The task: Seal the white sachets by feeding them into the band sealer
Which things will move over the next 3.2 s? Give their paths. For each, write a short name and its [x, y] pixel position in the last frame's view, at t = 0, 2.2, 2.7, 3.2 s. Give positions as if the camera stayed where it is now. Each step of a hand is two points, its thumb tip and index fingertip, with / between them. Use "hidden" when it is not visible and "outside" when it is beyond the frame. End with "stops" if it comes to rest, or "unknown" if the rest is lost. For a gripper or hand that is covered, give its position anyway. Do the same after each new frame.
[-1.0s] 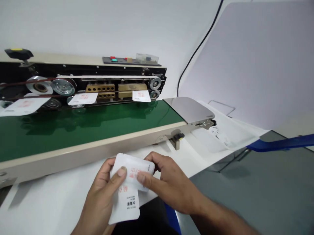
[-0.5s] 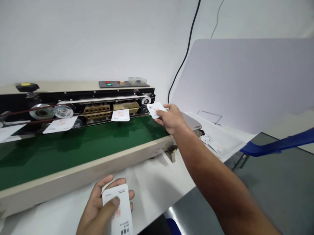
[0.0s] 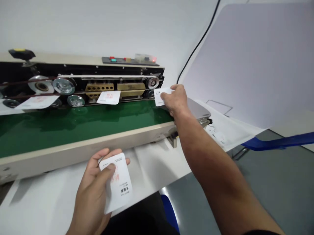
white sachet: [163, 97] [115, 97] stops
white sachet: [116, 181] [172, 88] [152, 94] [152, 94]
right hand: [165, 95]/[173, 87] [175, 92]/[177, 87] [165, 101]/[168, 97] [136, 164]/[136, 144]

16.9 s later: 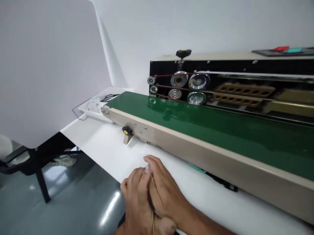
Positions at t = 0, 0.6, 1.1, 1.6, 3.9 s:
stack of white sachets: [148, 171] [151, 177] [153, 182] [172, 184] outside
white plastic tray: [98, 106] [102, 104] [98, 120] [99, 122] hidden
left hand: [170, 219]/[146, 172] [108, 117]/[103, 109] [105, 140]/[103, 135] [124, 162]/[124, 150] outside

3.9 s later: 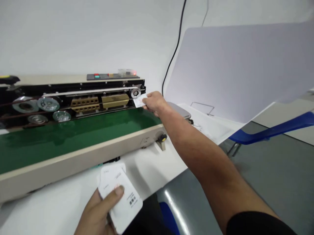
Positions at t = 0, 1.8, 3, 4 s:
stack of white sachets: [119, 195] [101, 182] [118, 180] [112, 166]
white sachet: [140, 101] [87, 108] stops
white sachet: hidden [137, 100] [105, 105] [105, 105]
white sachet: hidden [118, 173] [145, 116] [139, 99]
left hand: [124, 182]/[115, 174] [113, 171]/[105, 158] [114, 165]/[111, 163] [108, 164]/[103, 164]
right hand: [143, 100]/[142, 100] [138, 96]/[147, 88] [147, 119]/[148, 118] [142, 99]/[142, 99]

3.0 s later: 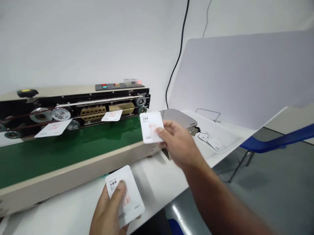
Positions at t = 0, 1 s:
stack of white sachets: [125, 195] [120, 179]
white sachet: [152, 127] [144, 109]
left hand: [120, 178]/[117, 175] [117, 177]/[110, 177]
right hand: [153, 129]/[154, 129] [147, 109]/[147, 109]

